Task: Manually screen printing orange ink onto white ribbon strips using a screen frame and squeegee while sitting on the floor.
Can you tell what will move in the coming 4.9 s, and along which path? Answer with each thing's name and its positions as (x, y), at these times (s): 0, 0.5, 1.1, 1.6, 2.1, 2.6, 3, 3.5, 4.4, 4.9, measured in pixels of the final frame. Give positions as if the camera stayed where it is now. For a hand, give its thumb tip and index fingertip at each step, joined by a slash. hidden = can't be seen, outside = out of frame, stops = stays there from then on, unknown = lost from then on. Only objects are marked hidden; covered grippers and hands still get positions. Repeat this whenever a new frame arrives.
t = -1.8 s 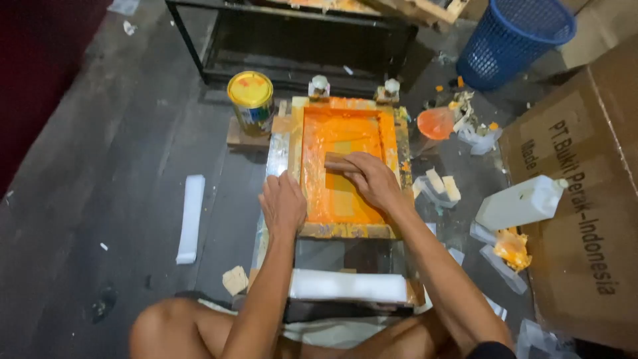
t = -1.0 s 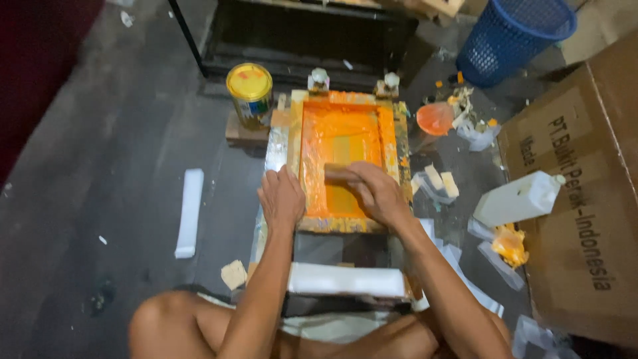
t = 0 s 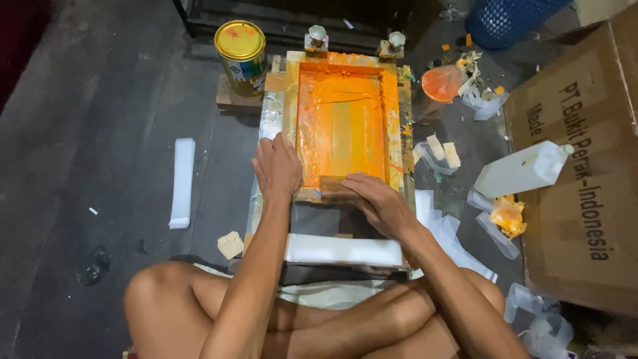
wooden squeegee: (341, 187) (345, 110) (344, 188) (345, 106) (341, 182) (347, 185) (397, 157) (406, 157) (404, 158) (400, 158)
right hand: (352, 197)/(343, 183) (342, 118)/(335, 105) (355, 197)/(344, 186) (348, 115)/(339, 104) (349, 194)/(345, 179) (357, 193)/(349, 178) (409, 169)/(411, 156) (412, 165)/(414, 160) (410, 166)/(413, 161) (405, 166)/(409, 161)

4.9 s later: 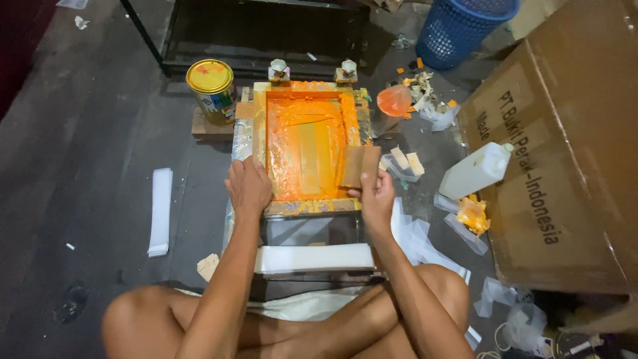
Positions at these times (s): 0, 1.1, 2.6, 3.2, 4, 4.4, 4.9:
wooden squeegee: (360, 168) (381, 166) (354, 172) (352, 166) stops
orange-inked wooden screen frame: (308, 147) (308, 147) (309, 147) (308, 136) (308, 102) (312, 105) (305, 138)
translucent white ribbon strip: hidden hidden hidden (309, 202) (306, 169) (317, 179) (320, 226)
left hand: (258, 163)/(254, 162) (290, 205)/(283, 184) (275, 189)/(255, 180) (277, 199)/(250, 166) (262, 121)/(241, 113) (264, 125)/(240, 118) (273, 199)/(250, 171)
right hand: (365, 175)/(370, 170) (389, 170)/(392, 169) (357, 178)/(369, 178) (324, 232)/(325, 233) (315, 228)/(313, 222) (315, 222)/(320, 223) (376, 196)/(365, 188)

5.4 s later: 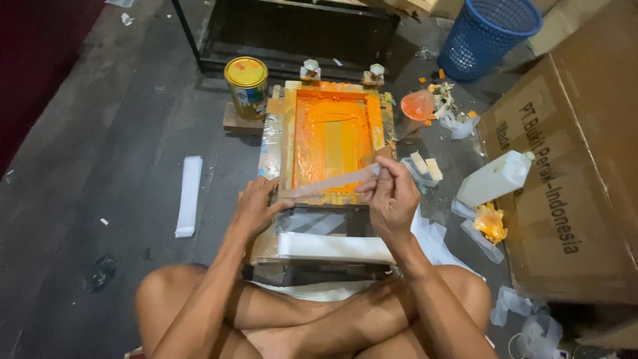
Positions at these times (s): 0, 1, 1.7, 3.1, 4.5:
translucent white ribbon strip: (331, 182) (189, 192) (193, 193) hidden hidden
left hand: (289, 205)/(278, 181) (174, 208)/(178, 207) (188, 225)/(187, 221) (311, 267)/(317, 232) (289, 252)/(289, 223)
right hand: (387, 170)/(378, 161) (193, 219)/(196, 214) (203, 225)/(200, 226) (339, 266)/(338, 235) (344, 244)/(345, 238)

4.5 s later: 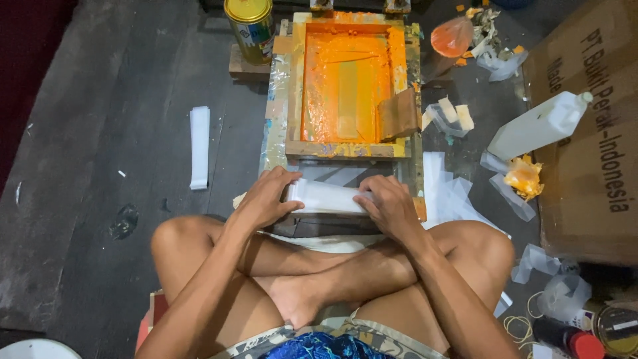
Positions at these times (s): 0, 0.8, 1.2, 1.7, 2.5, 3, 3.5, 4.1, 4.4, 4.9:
orange-inked wooden screen frame: (348, 85) (348, 85) (348, 85) (348, 85) (346, 86) (357, 42) (357, 36) (360, 29) stops
translucent white ribbon strip: (331, 195) (354, 158) (363, 150) (364, 158) (390, 150) (363, 149) (350, 118) (347, 110) stops
left hand: (300, 206)/(300, 176) (293, 151)/(307, 151) (304, 157)/(317, 143) (304, 162)/(308, 146) (297, 158)/(287, 140) (288, 75)/(278, 62) (288, 66)/(277, 55) (287, 52)/(278, 44) stops
right hand: (358, 198)/(360, 192) (411, 160)/(410, 152) (430, 149)/(422, 143) (422, 154)/(435, 134) (400, 155)/(394, 147) (379, 143)/(381, 139) (355, 166)/(352, 163) (352, 170)/(345, 156) (352, 169)/(345, 157) (351, 169)/(346, 162)

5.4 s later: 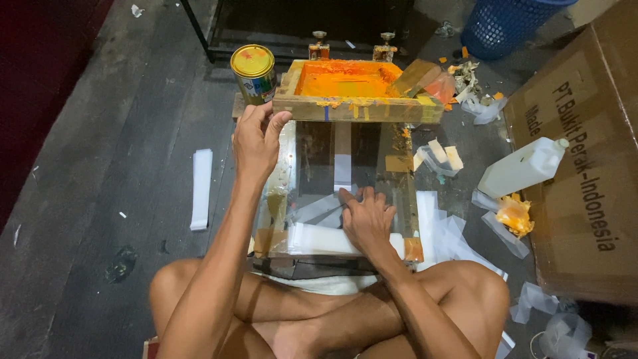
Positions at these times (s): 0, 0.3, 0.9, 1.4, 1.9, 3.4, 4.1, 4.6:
wooden squeegee: (415, 79) (415, 79) (415, 79) (415, 79) (391, 147) (395, 137) (393, 136) (347, 93)
orange-inked wooden screen frame: (354, 90) (348, 102) (345, 131) stops
left hand: (288, 111)/(280, 103) (290, 137)/(280, 126) (295, 198)/(288, 183) (306, 169)/(290, 166) (303, 148)/(288, 144) (303, 144)/(298, 129) (302, 143)/(297, 128) (304, 141)/(289, 121)
right hand: (347, 211)/(346, 208) (352, 217)/(340, 219) (355, 215)/(342, 217) (379, 198)/(364, 195) (398, 174)/(413, 164) (388, 165)/(393, 177) (390, 165)/(392, 171) (359, 116)/(352, 106)

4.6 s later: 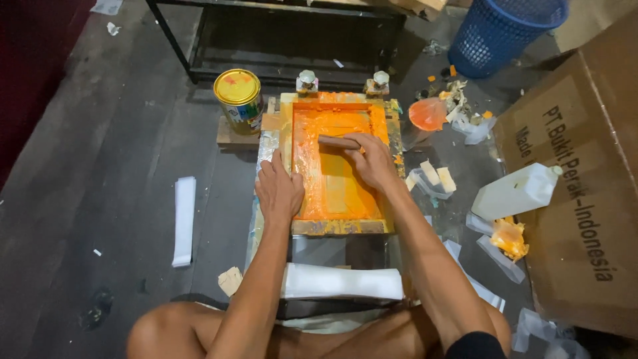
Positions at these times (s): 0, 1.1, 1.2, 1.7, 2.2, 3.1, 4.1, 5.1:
wooden squeegee: (340, 143) (341, 187) (341, 158) (337, 205) (341, 204) (343, 218) (341, 207) (334, 161)
right hand: (351, 147)/(344, 137) (356, 194)/(344, 181) (356, 165)/(344, 152) (348, 210)/(339, 197) (348, 207)/(342, 197) (356, 216)/(348, 214) (348, 207)/(346, 203) (345, 165)/(340, 159)

